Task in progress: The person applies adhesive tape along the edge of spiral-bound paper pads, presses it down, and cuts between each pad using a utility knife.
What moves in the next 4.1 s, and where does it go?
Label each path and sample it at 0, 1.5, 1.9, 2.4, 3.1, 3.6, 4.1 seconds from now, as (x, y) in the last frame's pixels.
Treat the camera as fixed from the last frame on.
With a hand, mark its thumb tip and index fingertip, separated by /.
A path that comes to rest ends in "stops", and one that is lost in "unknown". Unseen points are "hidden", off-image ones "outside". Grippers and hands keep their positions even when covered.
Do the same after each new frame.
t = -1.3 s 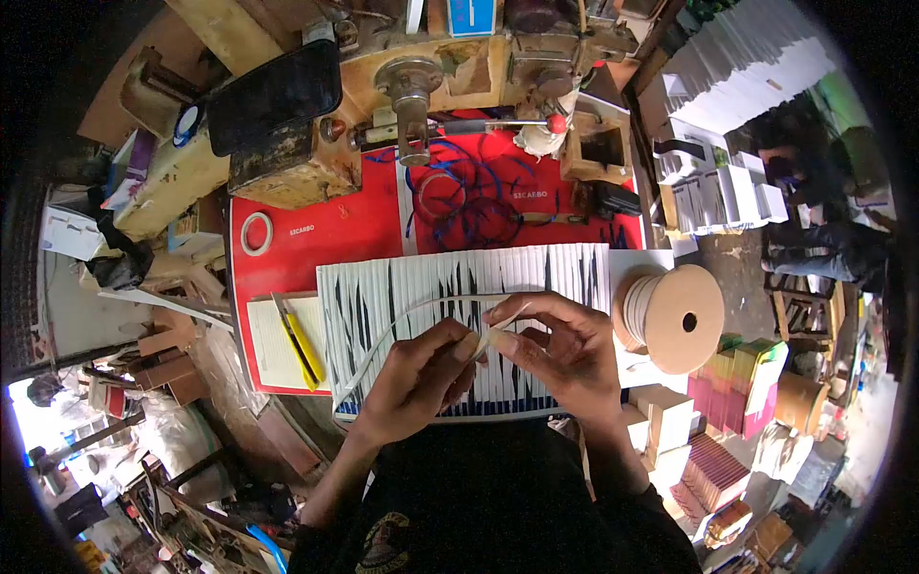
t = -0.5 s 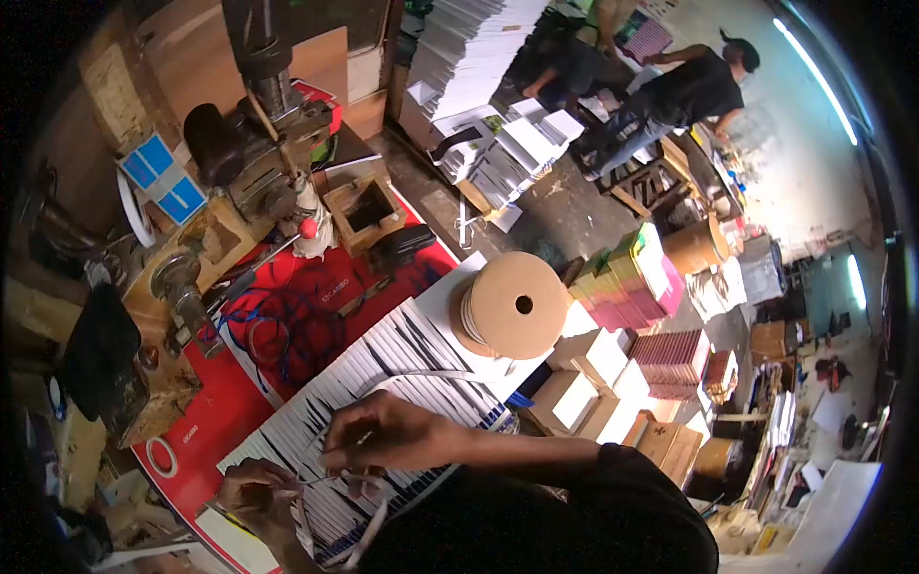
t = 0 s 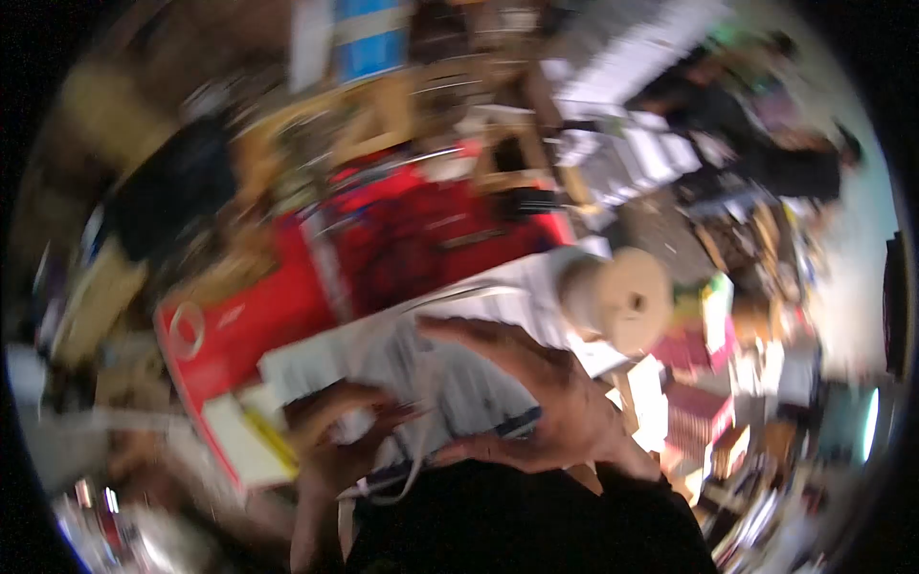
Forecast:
white tape strip: (425, 416) (271, 359) (272, 357) (278, 354) (300, 347) (310, 339) (326, 335)
left hand: (393, 410)/(377, 398) (266, 385)/(243, 335) (266, 362)/(239, 336) (267, 365)/(238, 343) (288, 360)/(281, 344) (292, 353)/(288, 339) (307, 350)/(306, 335)
right hand: (464, 412)/(451, 318) (272, 353)/(289, 349) (273, 356)/(282, 346) (292, 346)/(288, 337) (318, 340)/(311, 331) (332, 338)/(323, 323) (351, 334)/(340, 320)

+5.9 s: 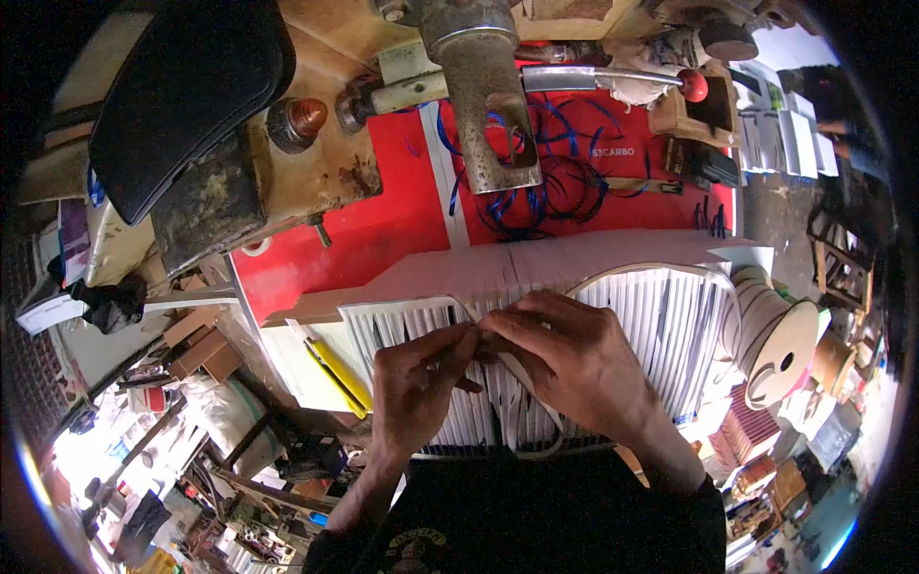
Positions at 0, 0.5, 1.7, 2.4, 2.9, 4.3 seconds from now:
white tape strip: (495, 349) (517, 355) (510, 384) (521, 376) (510, 343) (493, 320)
left hand: (469, 342)/(477, 324) (472, 337)/(478, 324) (485, 329)/(497, 350) (485, 343)/(485, 344) (488, 344)/(492, 334) (484, 340)/(488, 317)
right hand: (514, 365)/(485, 316) (620, 395)/(626, 367) (547, 406)/(549, 393) (607, 441)/(607, 416) (541, 350)/(539, 328) (527, 335)/(511, 323)

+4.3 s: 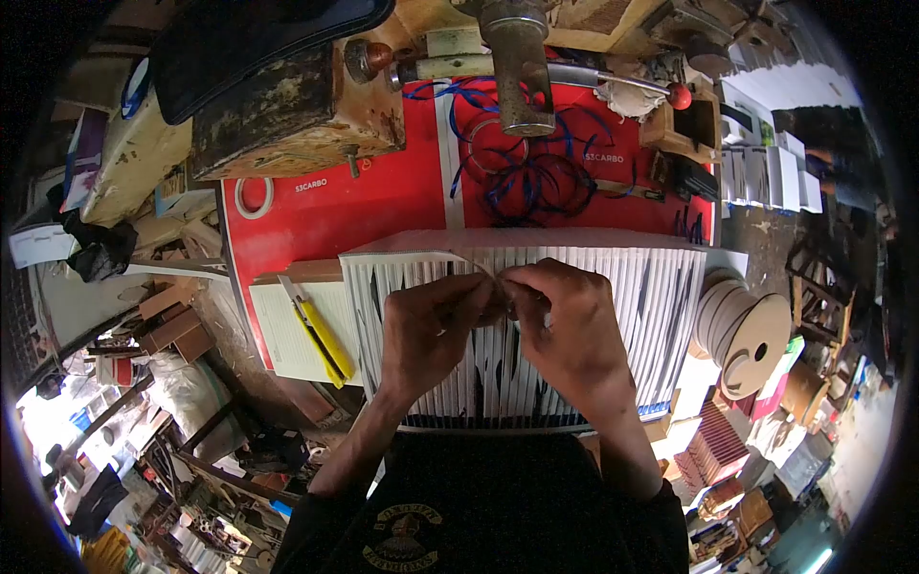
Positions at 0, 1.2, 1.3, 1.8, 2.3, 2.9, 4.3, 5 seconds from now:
white tape strip: (491, 276) (486, 272) (486, 272) (486, 272) (511, 296) (485, 265) (525, 246) (563, 248)
left hand: (480, 294)/(485, 276) (481, 295)/(485, 281) (482, 295)/(484, 280) (476, 293)/(481, 278) (469, 287)/(482, 273) (451, 284)/(449, 263) (482, 254)/(493, 238) (510, 260)/(525, 240)
right hand: (523, 289)/(509, 276) (519, 289)/(507, 277) (514, 290)/(503, 278) (519, 288)/(510, 271) (642, 361)/(650, 339) (528, 285)/(515, 255) (565, 260)/(564, 242) (606, 262)/(604, 243)

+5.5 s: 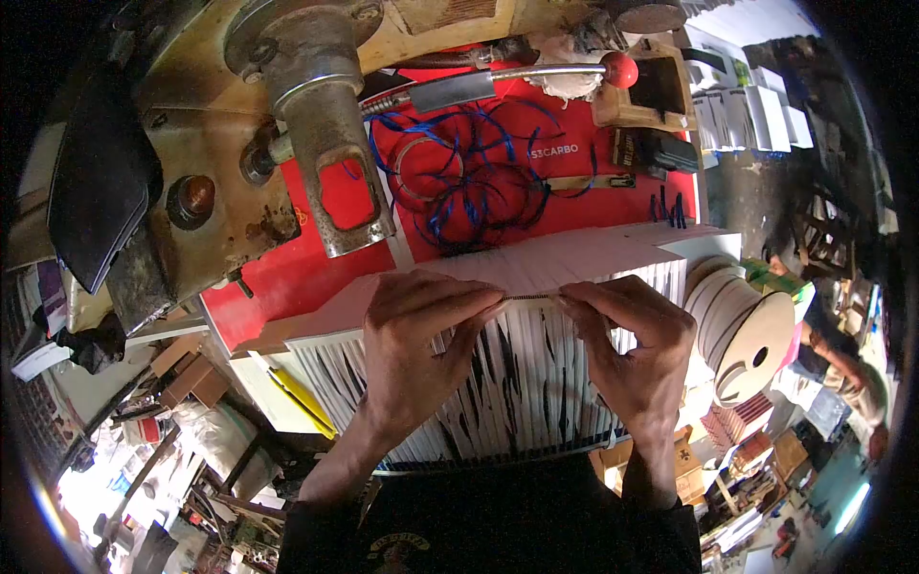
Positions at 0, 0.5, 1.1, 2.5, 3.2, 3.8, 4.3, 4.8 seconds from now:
white tape strip: (531, 300) (550, 294) (569, 288) (630, 280) (637, 273) (655, 272) (654, 269) (676, 268)
left hand: (479, 309)/(491, 293) (507, 311)/(526, 290) (518, 309)/(537, 287) (588, 287)/(600, 267) (600, 289)/(624, 270) (619, 283)/(636, 264) (630, 282)/(640, 266) (631, 279)/(646, 263)
right hand: (576, 302)/(575, 284) (588, 311)/(584, 291) (614, 296)/(613, 276) (665, 289)/(675, 281) (665, 281)/(673, 282) (688, 276)/(695, 278) (686, 273)/(697, 275) (788, 289)/(803, 275)

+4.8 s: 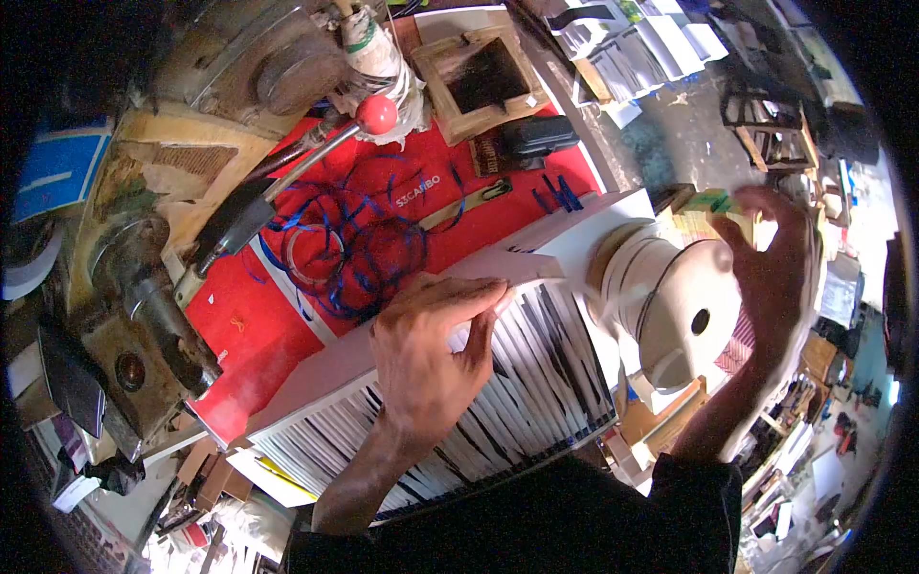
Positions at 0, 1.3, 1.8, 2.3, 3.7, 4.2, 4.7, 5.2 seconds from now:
yellow utility knife: (280, 475) (280, 475) (280, 475) (280, 475) (775, 429) (662, 279) (621, 236) (589, 204)
white tape strip: (538, 276) (538, 270) (548, 254) (390, 373) (581, 278) (541, 241) (526, 244) (520, 249)
left hand: (488, 307)/(496, 286) (509, 290)/(511, 274) (535, 267)/(521, 255) (343, 381)/(323, 375) (582, 267)/(592, 240) (568, 220)/(599, 184) (564, 206)/(587, 166) (568, 200)/(581, 168)
right hand: (709, 233)/(724, 208) (590, 267)/(575, 259) (583, 256)/(568, 252) (471, 355)/(463, 311) (836, 452)/(848, 404) (666, 252)/(659, 276) (616, 197)/(597, 212) (578, 168)/(558, 157)

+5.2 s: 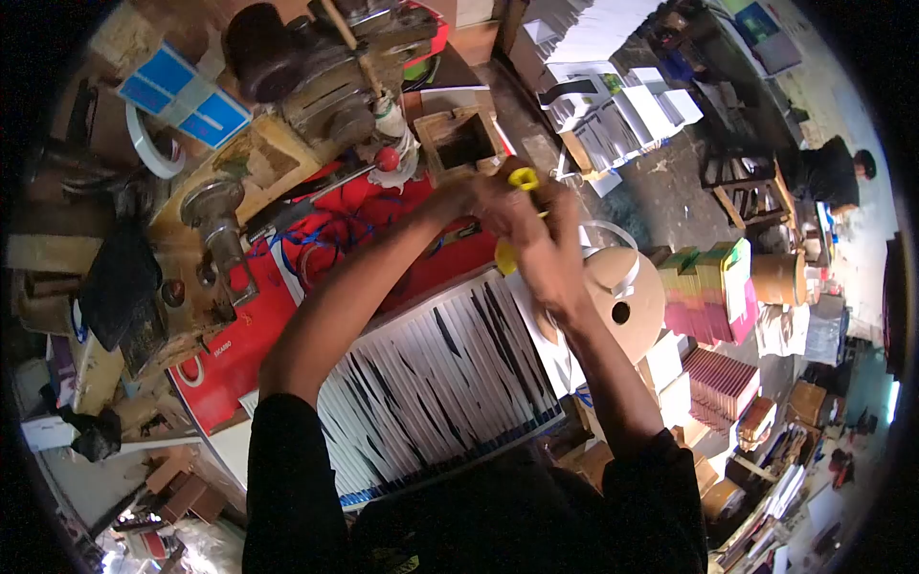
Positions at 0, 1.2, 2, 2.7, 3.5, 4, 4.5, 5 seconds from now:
cardboard spool of white tape: (617, 304) (617, 304) (617, 304) (624, 310) (726, 544) (156, 420) (174, 373) (174, 373)
yellow utility knife: (514, 218) (456, 376) stops
white tape strip: (481, 271) (631, 344) (692, 384) (674, 420) outside (116, 436) (229, 398) (176, 477)
left hand: (515, 231)/(527, 209) (562, 338)/(554, 218) (667, 411)/(686, 388) (685, 348)/(687, 361) unknown
right hand: (494, 187)/(490, 186) (597, 373)/(599, 353) (703, 389)/(707, 372) (660, 323)/(652, 305) (634, 545)/(670, 530) (160, 407)/(151, 386) (223, 455)/(231, 434) (248, 86)/(256, 24)

